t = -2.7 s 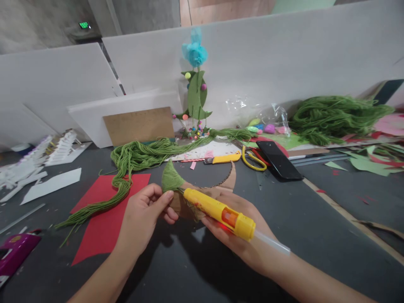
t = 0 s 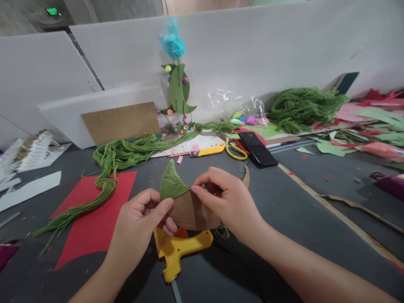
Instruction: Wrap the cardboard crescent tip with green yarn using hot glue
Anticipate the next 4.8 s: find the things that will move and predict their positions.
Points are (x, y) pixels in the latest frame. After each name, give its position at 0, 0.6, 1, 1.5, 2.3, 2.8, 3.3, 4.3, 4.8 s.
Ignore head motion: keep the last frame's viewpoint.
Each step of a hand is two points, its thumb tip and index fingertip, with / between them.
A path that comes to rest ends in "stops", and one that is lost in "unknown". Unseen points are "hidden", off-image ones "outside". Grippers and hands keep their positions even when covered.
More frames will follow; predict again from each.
cardboard crescent with yarn-wrapped tip: (197, 215) (203, 225) (197, 217) (197, 219) (214, 230) (203, 236) (204, 234) (203, 235) (205, 237)
loose green yarn strand: (220, 231) (229, 242) (223, 239) (225, 240) (224, 224) stops
left hand: (172, 198)/(166, 211) (172, 201)/(166, 208) (172, 195)/(171, 201) (174, 196)/(171, 197) (201, 181)/(192, 176) (193, 185)/(186, 179) (198, 185)/(190, 179) (181, 175)/(186, 176) (196, 187)/(187, 181)
right hand: (196, 186)/(196, 191) (196, 191)/(194, 198) (192, 190)/(190, 197) (192, 188)/(191, 194) (207, 183)/(205, 191) (202, 184)/(197, 189) (200, 186)/(197, 192) (200, 187)/(198, 194) (199, 188)/(196, 196)

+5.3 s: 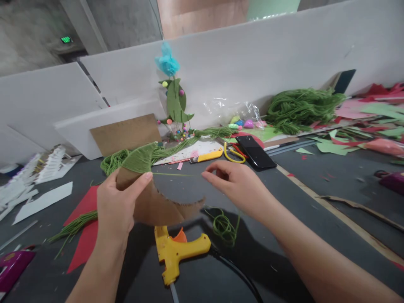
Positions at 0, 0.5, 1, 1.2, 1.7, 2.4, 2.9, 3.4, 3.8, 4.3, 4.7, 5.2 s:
cardboard crescent with yarn-wrapped tip: (155, 210) (187, 258) (182, 261) (180, 261) (162, 250) (139, 242) (182, 168) (177, 215) (176, 211) (164, 206) (151, 214) (138, 212)
yellow hot glue gun: (174, 251) (174, 251) (174, 251) (174, 251) (174, 251) (174, 251) (174, 251) (174, 251) (174, 251) (174, 251) (165, 253) (174, 195)
loose green yarn strand: (223, 226) (224, 230) (224, 229) (222, 229) (226, 228) (224, 226) (166, 214) stops
left hand: (153, 173)/(144, 166) (189, 194)/(186, 188) (186, 194)/(185, 196) (183, 195)/(186, 197) (184, 193)/(194, 201) (177, 188)/(193, 192) (205, 204)/(210, 211) (180, 187)/(180, 193) (179, 186)/(173, 200) (168, 179)/(159, 194) (157, 185)/(150, 199) (142, 184)/(140, 194)
right hand: (203, 174)/(206, 180) (179, 204)/(183, 199) (187, 196)/(192, 202) (185, 197)/(191, 204) (185, 198)/(189, 189) (193, 186)/(201, 177) (214, 158)/(223, 167) (189, 187)/(200, 190) (193, 186)/(197, 179) (199, 186)/(194, 185) (177, 264)/(177, 248) (175, 215)/(179, 204)

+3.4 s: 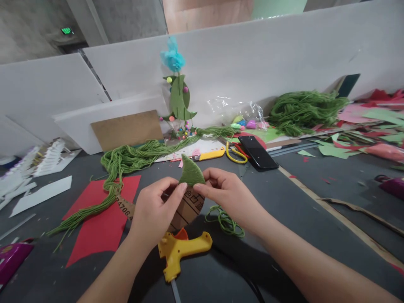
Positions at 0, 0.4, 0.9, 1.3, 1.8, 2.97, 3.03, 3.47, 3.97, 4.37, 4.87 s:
cardboard crescent with yarn-wrapped tip: (182, 212) (180, 208) (167, 203) (154, 210) (141, 208) (144, 216) (144, 216) (143, 216) (144, 216) (144, 216) (140, 206)
yellow hot glue gun: (177, 250) (177, 250) (177, 250) (170, 250) (188, 192) (189, 198) (188, 198) (188, 198) (188, 198) (187, 198) (171, 235)
left hand: (185, 184)/(184, 191) (183, 184)/(176, 198) (171, 176)/(162, 191) (160, 181)/(152, 195) (144, 180)/(143, 191) (152, 183)/(147, 197) (152, 183)/(147, 197) (152, 183)/(147, 197) (153, 182)/(146, 198) (152, 183)/(146, 198) (141, 178)/(140, 188)
right hand: (195, 184)/(205, 188) (197, 184)/(202, 177) (203, 184)/(198, 182) (180, 261)/(179, 245) (180, 212)/(183, 201) (178, 204)/(186, 210) stops

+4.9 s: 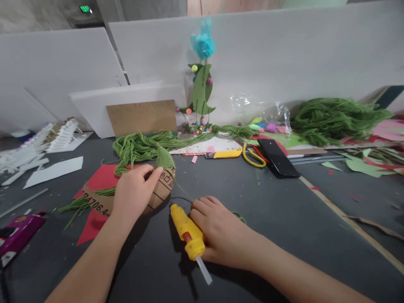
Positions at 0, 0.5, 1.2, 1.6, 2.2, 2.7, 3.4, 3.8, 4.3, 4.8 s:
cardboard crescent with yarn-wrapped tip: (157, 197) (177, 214) (181, 219) (181, 223) (181, 228) (181, 208) (188, 215) (204, 211) (220, 234) (225, 232)
loose green yarn strand: (239, 217) (239, 217) (229, 224) (229, 223) (230, 225) (229, 227) (238, 229) (249, 236) (202, 202) hidden
left hand: (161, 169)/(157, 179) (181, 184)/(172, 197) (187, 191)/(175, 205) (189, 193)/(177, 206) (190, 193)/(177, 208) (191, 197)/(174, 207) (199, 221)/(184, 188) (206, 234)/(197, 201) (222, 247)/(214, 190) (216, 236)/(208, 201)
right hand: (190, 245)/(194, 230) (195, 213)/(197, 180) (212, 193)/(211, 197) (209, 193)/(205, 197) (210, 194)/(210, 199) (206, 197)/(206, 201) (222, 190)/(224, 196) (224, 196)/(228, 201) (218, 203)/(217, 209) (224, 197)/(232, 199)

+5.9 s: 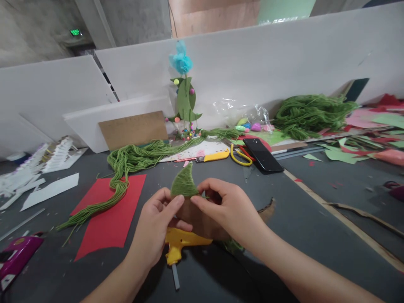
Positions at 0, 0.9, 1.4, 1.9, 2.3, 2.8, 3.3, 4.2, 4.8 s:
cardboard crescent with yarn-wrapped tip: (203, 222) (173, 189) (169, 187) (160, 191) (174, 198) (176, 203) (176, 203) (173, 194) (164, 182)
yellow hot glue gun: (179, 241) (179, 241) (173, 239) (190, 195) (201, 196) (199, 198) (199, 198) (203, 190) (164, 233)
loose green yarn strand: (232, 246) (203, 201) (209, 202) stops
left hand: (186, 195)/(182, 202) (153, 175)/(145, 186) (148, 172)/(140, 184) (151, 173)/(142, 186) (159, 177)/(150, 190) (163, 179)/(157, 189) (163, 179)/(158, 187) (157, 176)/(148, 188) (139, 170)/(136, 179)
right hand: (195, 197)/(198, 199) (203, 188)/(199, 183) (190, 244)/(180, 235) (188, 220)/(186, 208) (190, 203)/(191, 202) (189, 204)/(192, 209) (188, 206)/(191, 211) (193, 196)/(199, 202) (177, 227)/(171, 215)

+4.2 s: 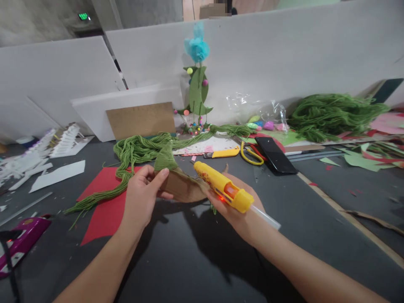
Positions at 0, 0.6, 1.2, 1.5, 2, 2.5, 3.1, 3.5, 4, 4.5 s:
cardboard crescent with yarn-wrapped tip: (185, 189) (176, 176) (172, 189) (186, 192) (192, 197) (193, 204) (153, 192) (177, 241) (180, 246) (181, 248)
yellow hot glue gun: (224, 188) (177, 229) (187, 229) stops
loose green yarn strand: (213, 208) (213, 208) (209, 216) (219, 212) (228, 214) (224, 200) (219, 211) (218, 207) (214, 211) (201, 206)
left hand: (169, 169)/(159, 180) (152, 161)/(147, 170) (162, 169)/(153, 183) (168, 170)/(161, 180) (173, 171)/(162, 184) (171, 172)/(162, 180) (141, 161)/(129, 166) (161, 167)/(150, 177) (168, 171)/(167, 179) (178, 197)/(179, 184)
right hand: (208, 193)/(214, 199) (188, 223)/(182, 210) (183, 176)/(188, 179) (184, 171)/(185, 176) (187, 169)/(187, 173) (186, 169)/(186, 175) (185, 181)/(189, 185) (188, 168)/(190, 172) (177, 179)/(182, 183) (176, 183)/(180, 190)

